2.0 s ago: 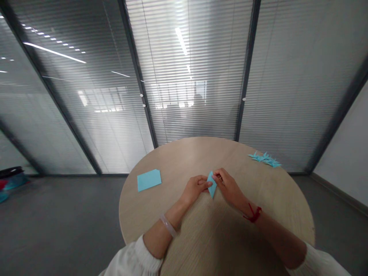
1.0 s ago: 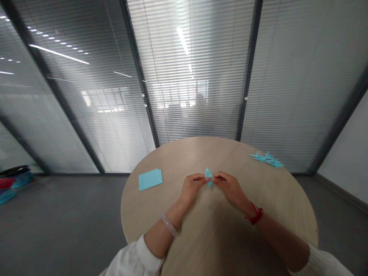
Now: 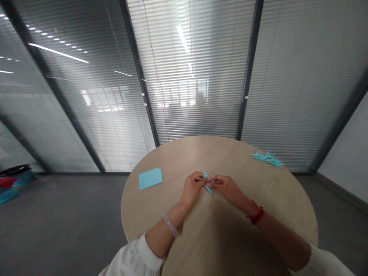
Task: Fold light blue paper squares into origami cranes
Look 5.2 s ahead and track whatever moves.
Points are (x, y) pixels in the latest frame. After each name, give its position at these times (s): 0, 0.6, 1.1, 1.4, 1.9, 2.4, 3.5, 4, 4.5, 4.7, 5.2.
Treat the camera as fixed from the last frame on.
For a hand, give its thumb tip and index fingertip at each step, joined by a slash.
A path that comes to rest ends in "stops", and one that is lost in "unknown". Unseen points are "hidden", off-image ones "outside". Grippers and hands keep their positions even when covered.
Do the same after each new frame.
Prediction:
partly folded light blue paper: (208, 183) (210, 182) (206, 178) (205, 176) (210, 175) (207, 178) (210, 177) stops
left hand: (213, 179)/(210, 181) (210, 174)/(209, 180) (200, 167)/(205, 175) (199, 167)/(202, 175) (206, 172)/(205, 173) (209, 177)/(209, 177) (211, 177)/(210, 178) (212, 177)/(211, 179) (212, 181)/(211, 179) (212, 181)/(210, 178) (212, 180)/(209, 175)
right hand: (208, 185)/(206, 185) (208, 185)/(208, 191) (209, 183)/(208, 187) (212, 178)/(213, 184) (217, 171)/(219, 181) (210, 183)/(208, 182) (213, 177)/(212, 179) (214, 178)/(214, 180) (213, 178)/(216, 170) stops

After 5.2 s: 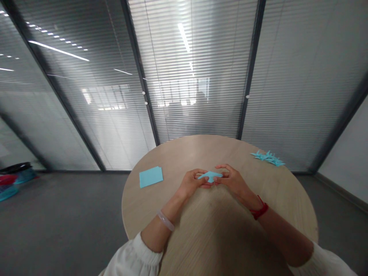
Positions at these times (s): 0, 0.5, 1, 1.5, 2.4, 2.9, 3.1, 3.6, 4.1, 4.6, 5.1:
left hand: (212, 178)/(209, 174) (208, 177)/(206, 170) (212, 180)/(212, 178) (214, 182)/(215, 180) (213, 180)/(210, 180) (213, 180)/(211, 181) (214, 181)/(213, 184) (212, 177)/(213, 181) (211, 176)/(212, 180) (211, 175)/(212, 178) (211, 175)/(209, 177)
right hand: (214, 178)/(216, 169) (217, 177)/(215, 167) (217, 173)/(211, 168) (214, 175)/(209, 172) (214, 178)/(207, 175) (213, 177)/(209, 178) (214, 177)/(210, 179) (215, 177)/(209, 178) (216, 178)/(209, 178) (215, 175)/(211, 169) (213, 176)/(212, 177)

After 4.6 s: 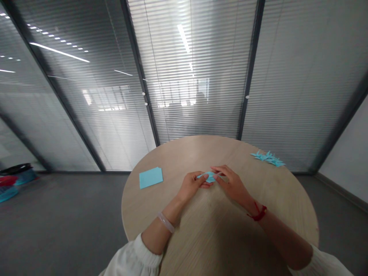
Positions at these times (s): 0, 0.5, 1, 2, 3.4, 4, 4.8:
right hand: (215, 176)/(211, 170) (213, 177)/(212, 178) (214, 177)/(213, 179) (213, 178)/(212, 180) (214, 177)/(211, 176) (215, 176)/(213, 175) (214, 177)/(214, 178)

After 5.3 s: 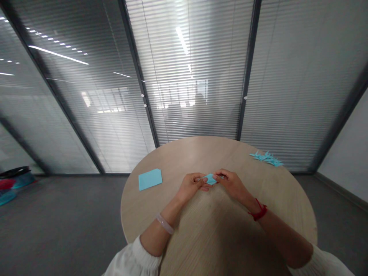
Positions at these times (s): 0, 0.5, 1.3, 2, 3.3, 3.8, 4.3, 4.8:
left hand: (211, 179)/(211, 181) (210, 179)/(212, 180) (213, 179)/(211, 184) (209, 176)/(210, 180) (211, 179)/(211, 178) (207, 177)/(209, 176) (207, 174)/(206, 172) (208, 177)/(207, 175)

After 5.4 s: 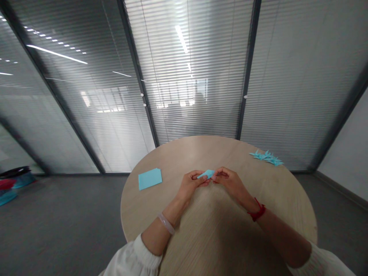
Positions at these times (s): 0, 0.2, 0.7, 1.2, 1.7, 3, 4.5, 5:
left hand: (209, 177)/(207, 174) (210, 180)/(207, 175) (210, 179)/(207, 177) (211, 179)/(206, 173) (210, 179)/(203, 172) (211, 180)/(206, 172) (211, 177)/(213, 182) (209, 175)/(210, 181)
right hand: (212, 177)/(215, 177) (212, 177)/(215, 177) (212, 177)/(216, 176) (213, 178)/(219, 170) (215, 175)/(217, 165) (212, 180)/(212, 170) (214, 178)/(207, 178) (215, 180)/(206, 179)

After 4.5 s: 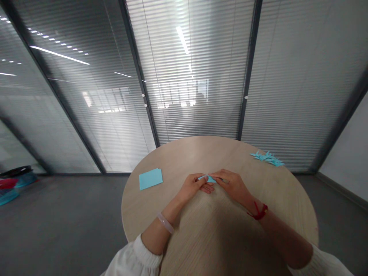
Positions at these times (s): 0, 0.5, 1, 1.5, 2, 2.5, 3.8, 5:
right hand: (214, 178)/(208, 178) (215, 180)/(206, 179) (214, 179)/(208, 175) (214, 176)/(211, 176) (214, 176)/(211, 176) (213, 177)/(210, 175) (213, 175)/(212, 176) (214, 175)/(215, 176)

